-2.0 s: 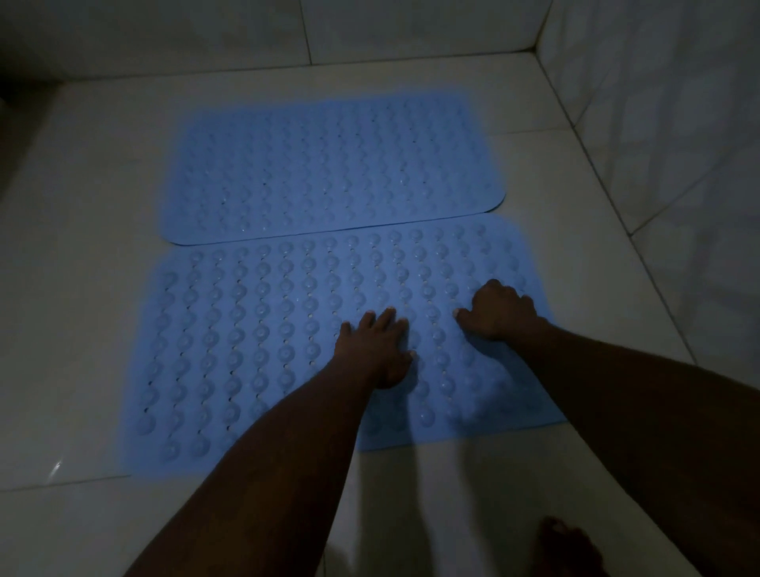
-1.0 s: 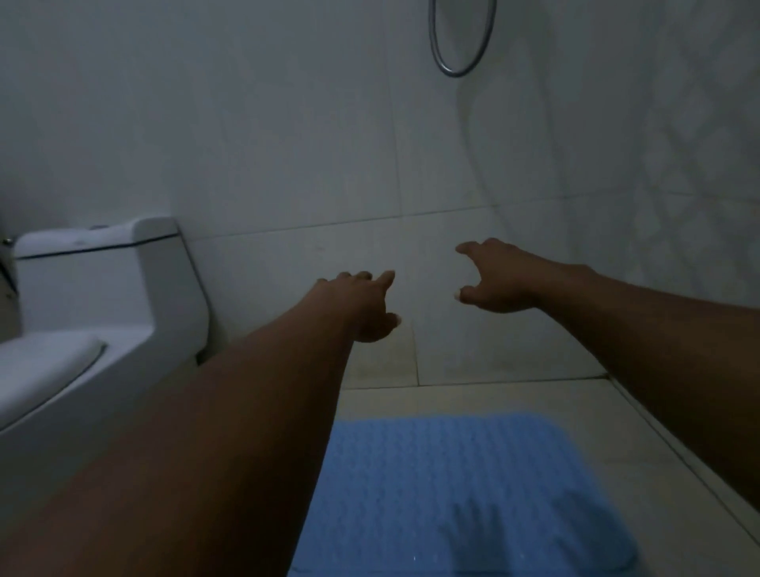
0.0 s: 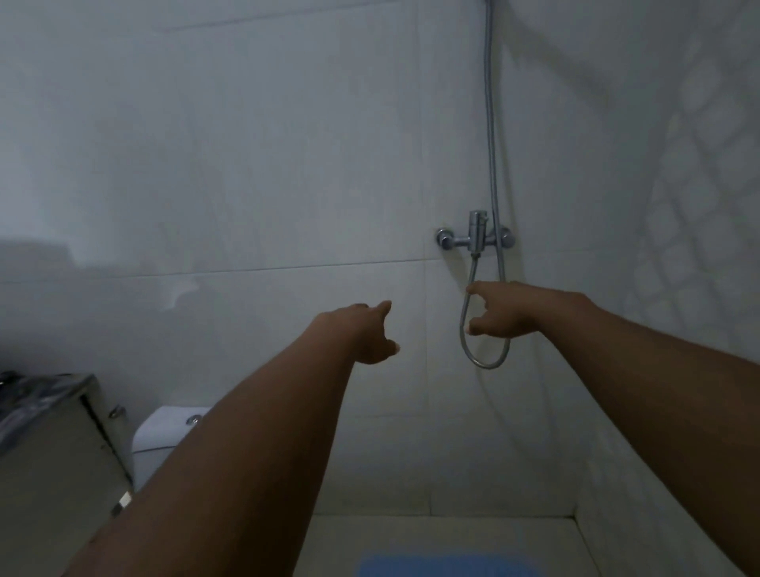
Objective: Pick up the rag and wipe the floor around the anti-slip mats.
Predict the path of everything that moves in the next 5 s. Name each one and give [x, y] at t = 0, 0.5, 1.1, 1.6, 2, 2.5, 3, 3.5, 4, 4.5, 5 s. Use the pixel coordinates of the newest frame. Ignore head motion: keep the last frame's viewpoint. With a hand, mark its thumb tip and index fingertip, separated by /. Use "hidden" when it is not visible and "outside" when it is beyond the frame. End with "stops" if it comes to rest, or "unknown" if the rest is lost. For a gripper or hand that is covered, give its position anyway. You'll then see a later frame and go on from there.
left hand: [398, 343]/[387, 295] [596, 279]/[578, 247] outside unknown
right hand: [463, 327]/[468, 284] [722, 289]/[735, 266] unknown

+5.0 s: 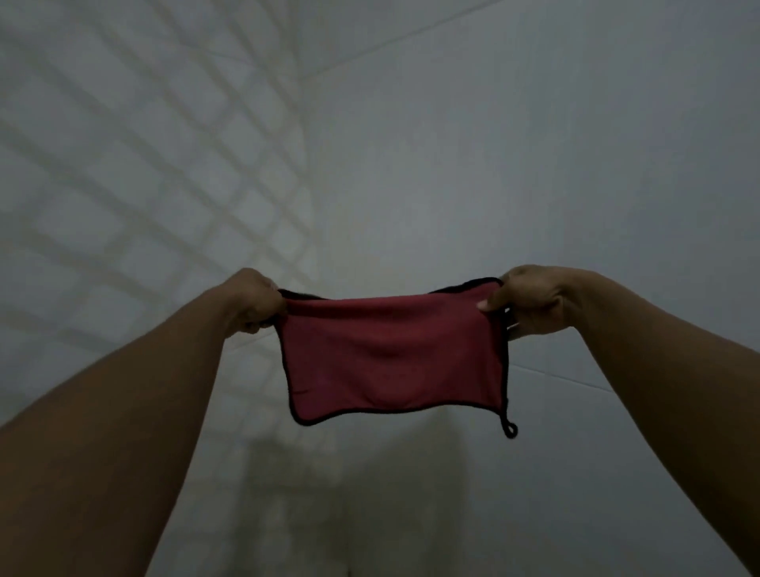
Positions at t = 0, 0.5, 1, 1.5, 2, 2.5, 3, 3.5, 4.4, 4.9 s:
red and black rag: [394, 351] [272, 369] outside hidden hidden hidden hidden hidden hidden outside
left hand: [273, 316]/[278, 315] [126, 366]/[136, 369] unknown
right hand: [484, 313]/[475, 310] [326, 320]/[325, 313] outside unknown

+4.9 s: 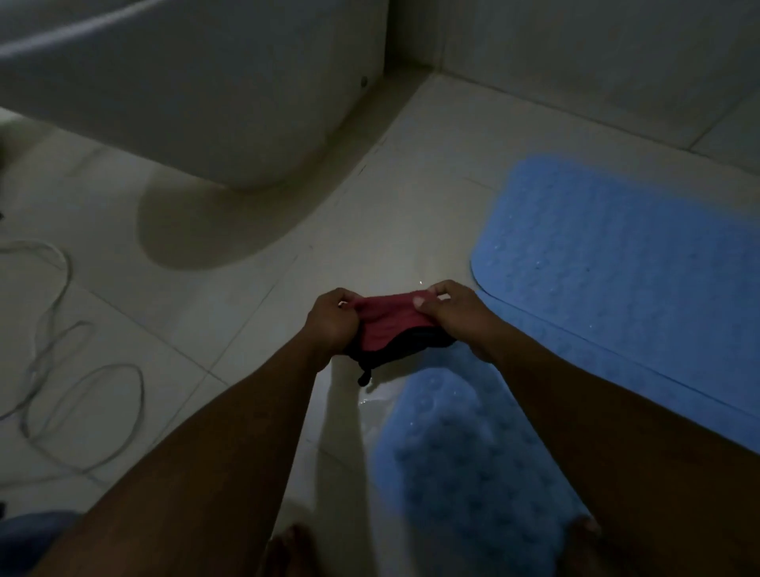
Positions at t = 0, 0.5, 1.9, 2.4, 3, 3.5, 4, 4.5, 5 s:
red and black rag: [392, 325] [374, 374] [388, 354] [398, 337] [421, 298] [443, 260] [455, 225] [466, 191] [479, 165]
left hand: [340, 313]/[364, 308] [358, 386]/[347, 342] [403, 355]/[395, 320] [415, 334]/[405, 299] [439, 293]/[430, 259] [460, 252]/[446, 222] [472, 218]/[457, 188] [485, 185]/[471, 158] [496, 163]/[488, 136]
right hand: [414, 301]/[422, 301] [399, 342]/[406, 329] [449, 348]/[472, 315] [461, 338]/[469, 311] [488, 271]/[512, 249] [528, 219]/[548, 201] [534, 215]/[554, 195] stops

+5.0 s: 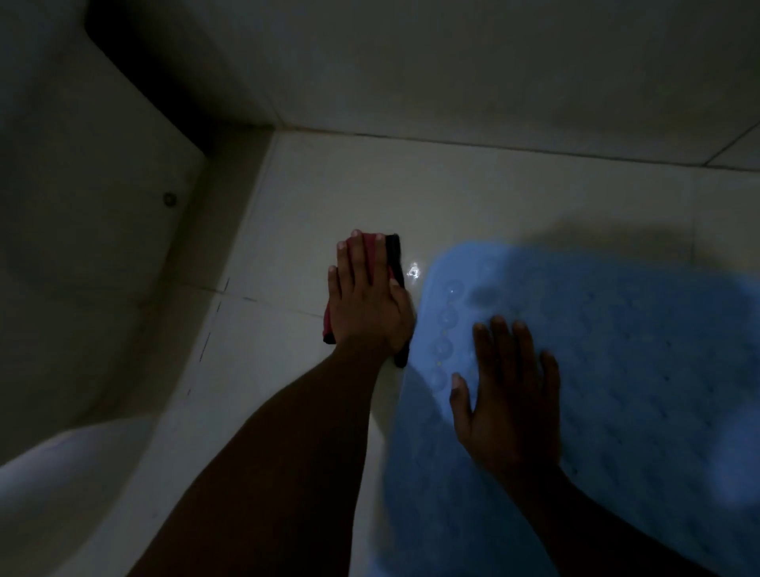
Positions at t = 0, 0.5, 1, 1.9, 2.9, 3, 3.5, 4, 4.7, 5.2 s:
red and black rag: [368, 289] [382, 242] [430, 216] [505, 201] [714, 237] [759, 242] outside outside outside outside
left hand: [393, 281]/[371, 237] [406, 237]/[393, 191] [458, 216]/[452, 172] [514, 338]/[508, 285] [708, 390]/[698, 326] [726, 388]/[706, 324] [745, 395]/[722, 326] outside outside outside
right hand: [465, 375]/[493, 326] [533, 318]/[565, 276] [529, 320]/[564, 274] [548, 308]/[570, 266] [705, 259]/[707, 225] [751, 261]/[755, 228] outside outside outside outside

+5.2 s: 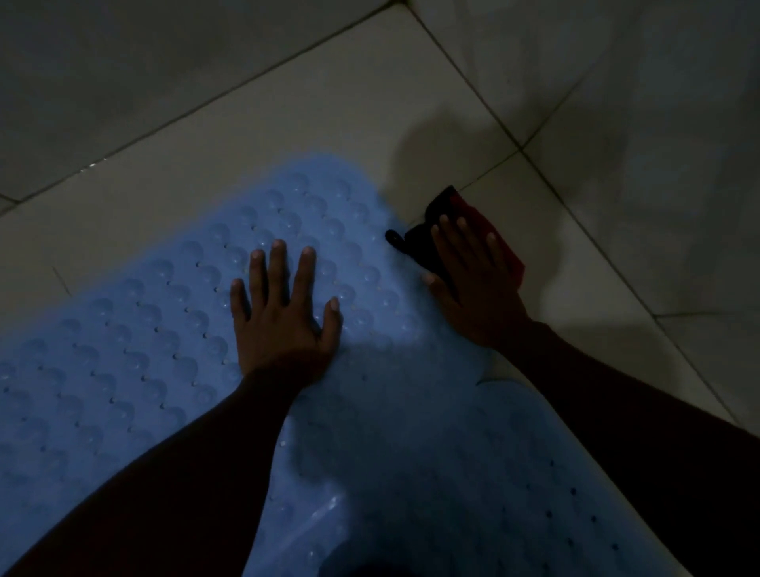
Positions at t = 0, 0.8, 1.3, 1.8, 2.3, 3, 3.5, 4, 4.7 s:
red and black rag: [461, 244] [504, 297] [544, 348] [627, 431] [697, 521] outside outside outside outside
left hand: [332, 301]/[302, 249] [428, 435]/[419, 377] [426, 435]/[417, 377] [432, 438]/[412, 377] outside/[511, 511] outside outside outside outside
right hand: [430, 270]/[441, 232] [443, 335]/[479, 270] [498, 378]/[503, 309] [577, 449]/[574, 376] [642, 530]/[639, 447] outside outside/[719, 569] outside outside

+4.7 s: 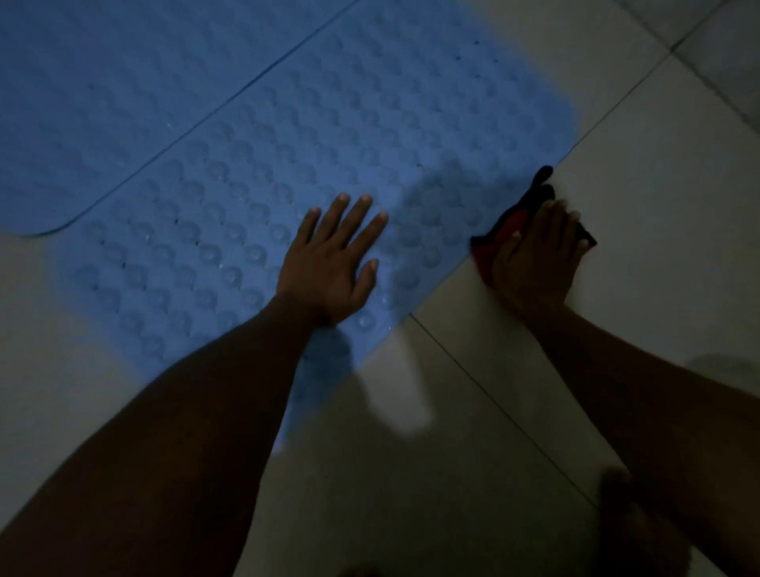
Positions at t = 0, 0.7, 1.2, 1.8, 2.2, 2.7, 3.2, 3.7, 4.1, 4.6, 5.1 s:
red and black rag: [528, 240] [442, 340] [409, 383] [408, 372] [355, 415] [326, 441] [259, 495] [215, 484] [129, 430] [109, 429] outside
left hand: [372, 259]/[377, 214] [336, 341]/[332, 296] [348, 371]/[329, 313] [377, 356]/[338, 319] [317, 408]/[280, 370] [324, 416]/[282, 380] [245, 464]/[187, 428] [223, 461]/[159, 439] [149, 406]/[89, 368] [165, 438]/[128, 414] outside
right hand: [519, 236]/[553, 208] [421, 335]/[450, 302] [407, 250]/[419, 234] [337, 236]/[333, 192] [338, 237]/[335, 189] [289, 261]/[279, 213] [288, 264]/[277, 215] [243, 280]/[268, 228] [249, 281]/[272, 228] [248, 285]/[275, 241] [105, 363]/[88, 306]

